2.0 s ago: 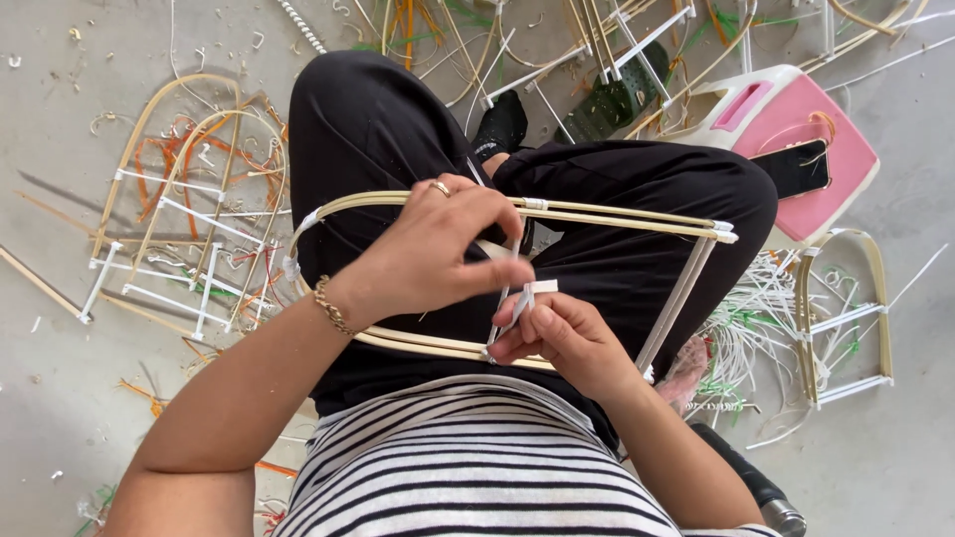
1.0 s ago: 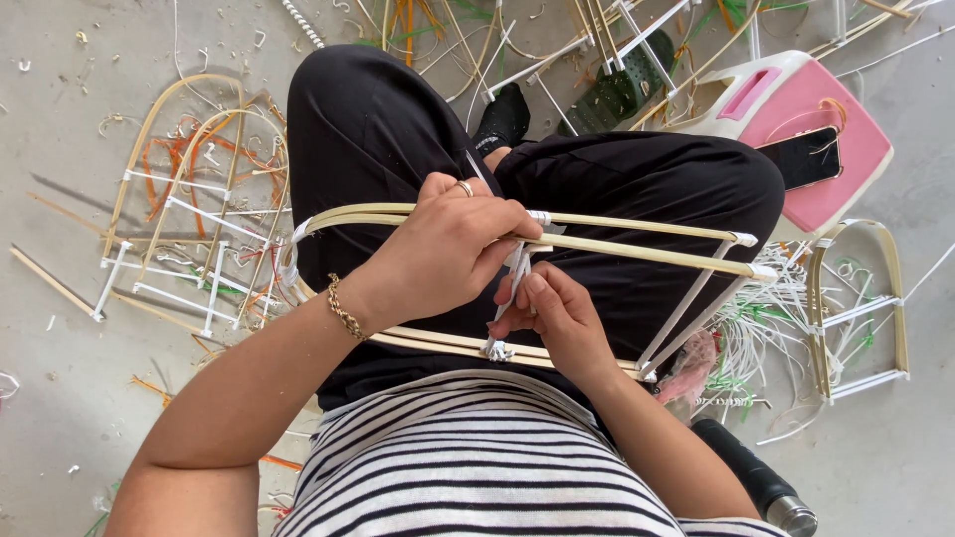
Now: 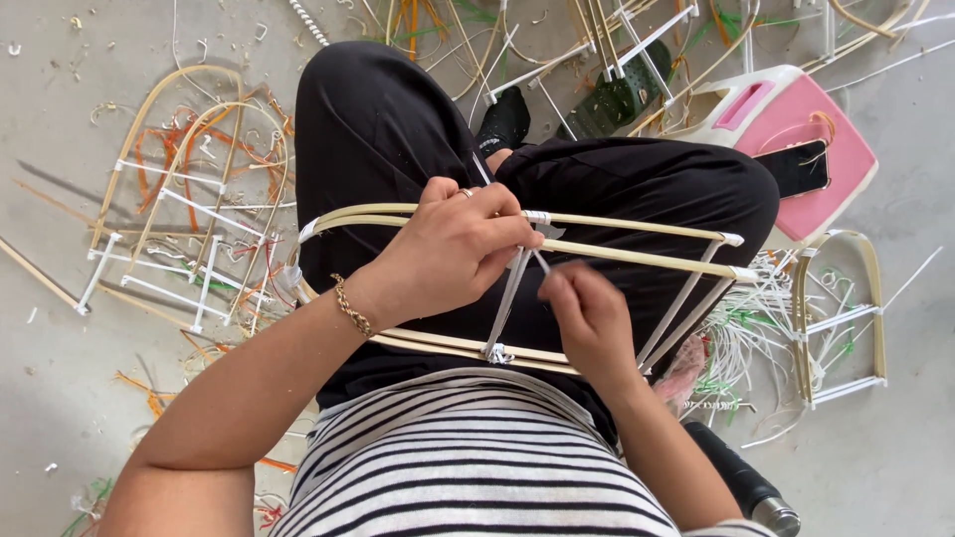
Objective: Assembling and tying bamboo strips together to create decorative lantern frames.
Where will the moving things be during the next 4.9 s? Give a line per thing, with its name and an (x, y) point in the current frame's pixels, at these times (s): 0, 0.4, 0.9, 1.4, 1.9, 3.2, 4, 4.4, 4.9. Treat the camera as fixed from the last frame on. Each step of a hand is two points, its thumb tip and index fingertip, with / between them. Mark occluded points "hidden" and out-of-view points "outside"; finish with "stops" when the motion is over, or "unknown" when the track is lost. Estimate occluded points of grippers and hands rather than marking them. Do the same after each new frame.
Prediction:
arched bamboo lantern frame: (512, 289) (519, 294) (515, 292) (523, 293) (518, 293) (489, 295) (488, 293) (488, 299) (486, 290)
white binding strip: (540, 261) (539, 232) (524, 196) (530, 226) (539, 252) hidden (510, 222) (504, 227) (496, 233)
left hand: (519, 255)/(534, 253) (524, 254)/(534, 242) (516, 255)/(533, 245) (514, 294)/(532, 291) (523, 249)/(533, 240) (505, 219)/(520, 215) (502, 221)/(510, 217) (494, 221)/(506, 214) (500, 225)/(506, 217)
right hand: (555, 275)/(547, 286) (553, 177)/(547, 209) (555, 215)/(545, 176) (568, 240)/(553, 220) (567, 246)/(574, 221) (503, 251)/(479, 233) (554, 236)/(559, 230) (493, 240)/(487, 229) (516, 258)/(515, 241)

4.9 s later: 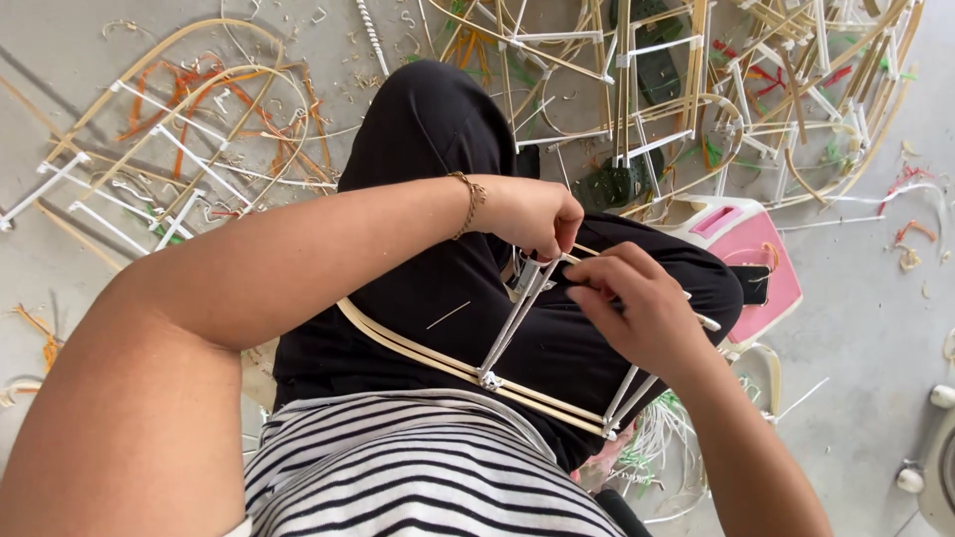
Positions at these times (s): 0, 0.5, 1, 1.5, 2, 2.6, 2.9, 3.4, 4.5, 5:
arched bamboo lantern frame: (515, 313) (515, 317) (519, 319) (515, 319) (540, 311) (573, 319) (575, 318) (565, 311) (540, 305) (550, 304)
white binding strip: (549, 264) (543, 265) (538, 265) (604, 289) (615, 276) (614, 228) (645, 242) (608, 246) (585, 290) (593, 231)
left hand: (549, 258)/(555, 252) (545, 252)/(552, 252) (553, 266)/(554, 258) (554, 271)/(548, 265) (579, 279)/(573, 270) (604, 294)/(591, 295) (603, 290)/(601, 279) (591, 262)/(602, 256) (587, 273)/(567, 260) (597, 284)/(587, 276)
right hand: (570, 293)/(573, 277) (548, 273)/(552, 264) (559, 289)/(569, 266) (614, 296)/(625, 297) (641, 272)/(640, 279) (599, 248)/(602, 253) (648, 230)/(661, 246) (610, 305)/(615, 249) (573, 344)/(576, 316) (604, 251)/(607, 276)

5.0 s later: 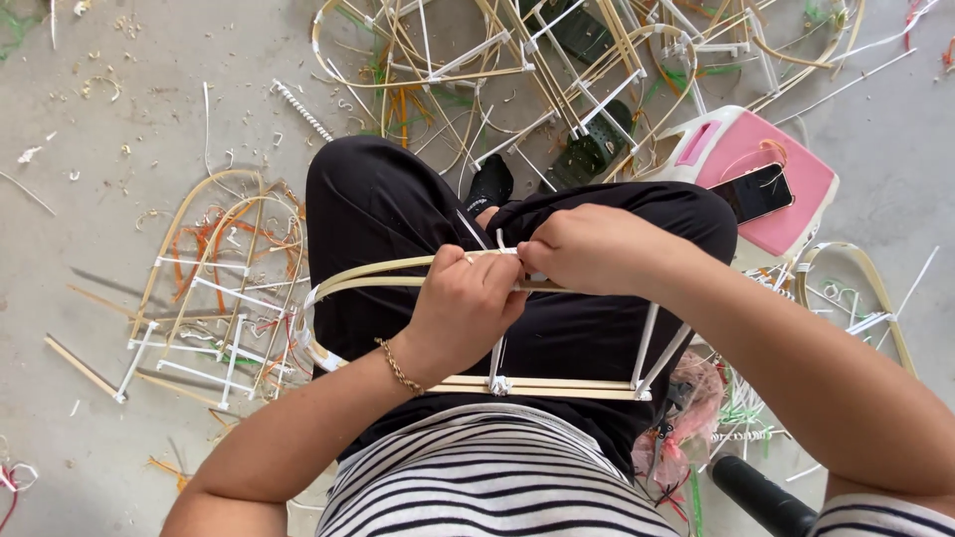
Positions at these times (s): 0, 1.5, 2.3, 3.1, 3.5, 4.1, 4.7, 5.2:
white binding strip: (501, 243) (522, 256) (491, 250) (509, 291) (498, 305) (519, 281) (518, 275) (512, 269)
left hand: (525, 286)/(509, 285) (519, 293)/(508, 284) (496, 251)/(481, 244) (506, 275)/(499, 268) (510, 282)/(504, 276) (513, 291)/(509, 282) (506, 278)/(505, 272) (505, 272)/(503, 264)
right hand: (523, 254)/(547, 270) (534, 265)/(539, 261) (528, 286)/(524, 257) (527, 309)/(525, 306) (521, 302)/(493, 290) (540, 281)/(531, 277) (537, 275)/(531, 267) (529, 269)/(524, 255)

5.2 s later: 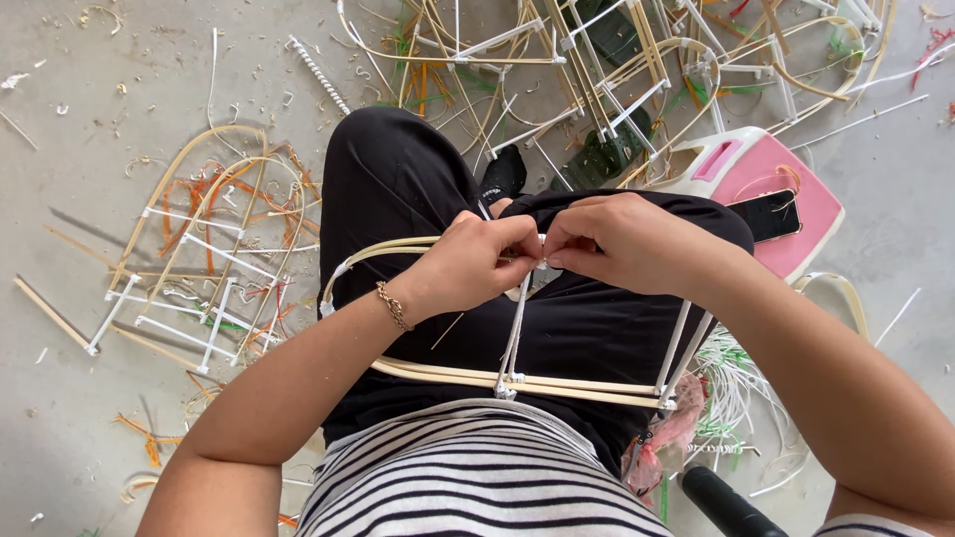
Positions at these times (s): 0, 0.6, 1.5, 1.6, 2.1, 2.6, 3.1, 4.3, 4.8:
arched bamboo lantern frame: (516, 319) (518, 322) (517, 326) (520, 324) (518, 318) (521, 312) (534, 317) (446, 279) (502, 270)
green-handled scissors: hidden hidden hidden hidden hidden hidden hidden (590, 295) (606, 338)
left hand: (534, 265)/(533, 257) (525, 265)/(530, 261) (537, 282)/(528, 272) (539, 286)/(532, 276) (528, 279)/(521, 277) (524, 258)/(539, 246) (530, 281)/(559, 269) (423, 210)/(428, 202) unknown
right hand: (560, 264)/(555, 250) (559, 262)/(552, 253) (561, 255)/(546, 245) (560, 265)/(542, 254) (548, 264)/(539, 258) (559, 294)/(554, 275) (543, 283)/(536, 280) (614, 409)/(617, 410) (614, 347)/(617, 321)

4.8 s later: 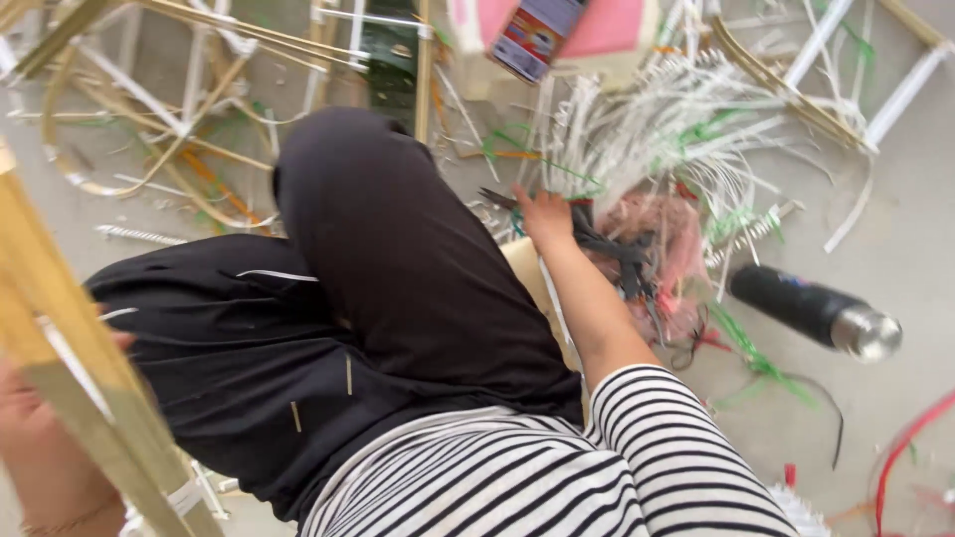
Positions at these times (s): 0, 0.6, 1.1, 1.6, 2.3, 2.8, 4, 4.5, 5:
arched bamboo lantern frame: (228, 325) (247, 273) (226, 350) (223, 345) (193, 366) (186, 328) (80, 474) (88, 427) (63, 421)
green-handled scissors: (510, 209) (576, 149) (310, 354) (269, 348) (607, 245) hidden hidden hidden hidden
right hand: (523, 211)/(509, 184) (538, 158)/(575, 120) (275, 350)/(253, 378) (215, 357)/(206, 389) (613, 250)/(620, 210) (248, 371)/(165, 386) (36, 369)/(41, 365) (4, 334)/outside (4, 153)/outside

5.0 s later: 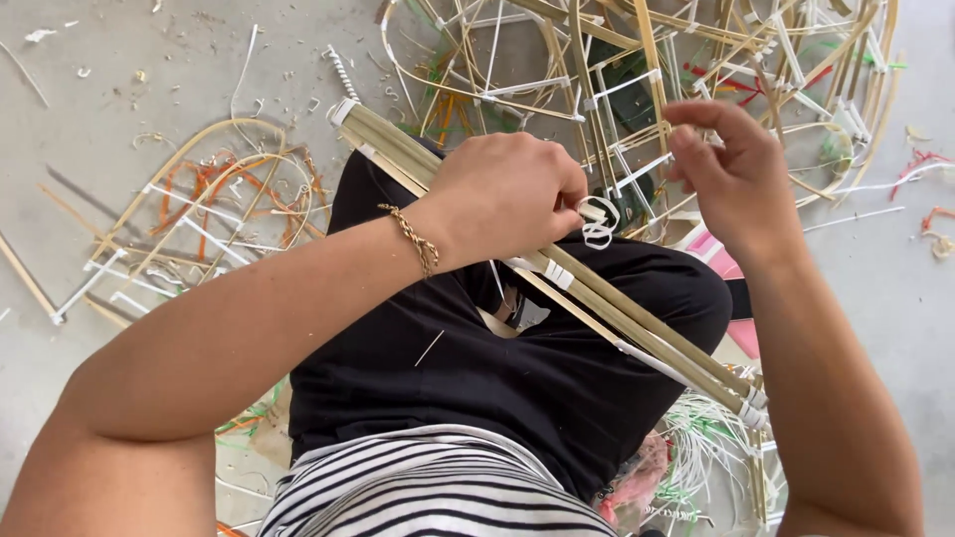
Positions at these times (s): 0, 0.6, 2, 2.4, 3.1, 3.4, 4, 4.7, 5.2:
arched bamboo lantern frame: (549, 261) (547, 272) (542, 298) (540, 297) (549, 293) (562, 287) (609, 300) (565, 287) (571, 287)
left hand: (574, 221)/(569, 215) (560, 233)/(550, 222) (479, 382)/(483, 359) (482, 377)/(489, 352) (481, 371)/(490, 359) (483, 366)/(483, 359) (495, 377)/(496, 366) (487, 351)/(496, 341) (498, 356)/(513, 342)
right hand: (668, 150)/(663, 127) (586, 194)/(578, 187) (522, 355)/(496, 331) (526, 359)/(498, 335) (533, 356)/(504, 331) (543, 344)/(521, 322) (558, 350)/(541, 323) (538, 347)/(515, 320) (548, 354)/(523, 323)

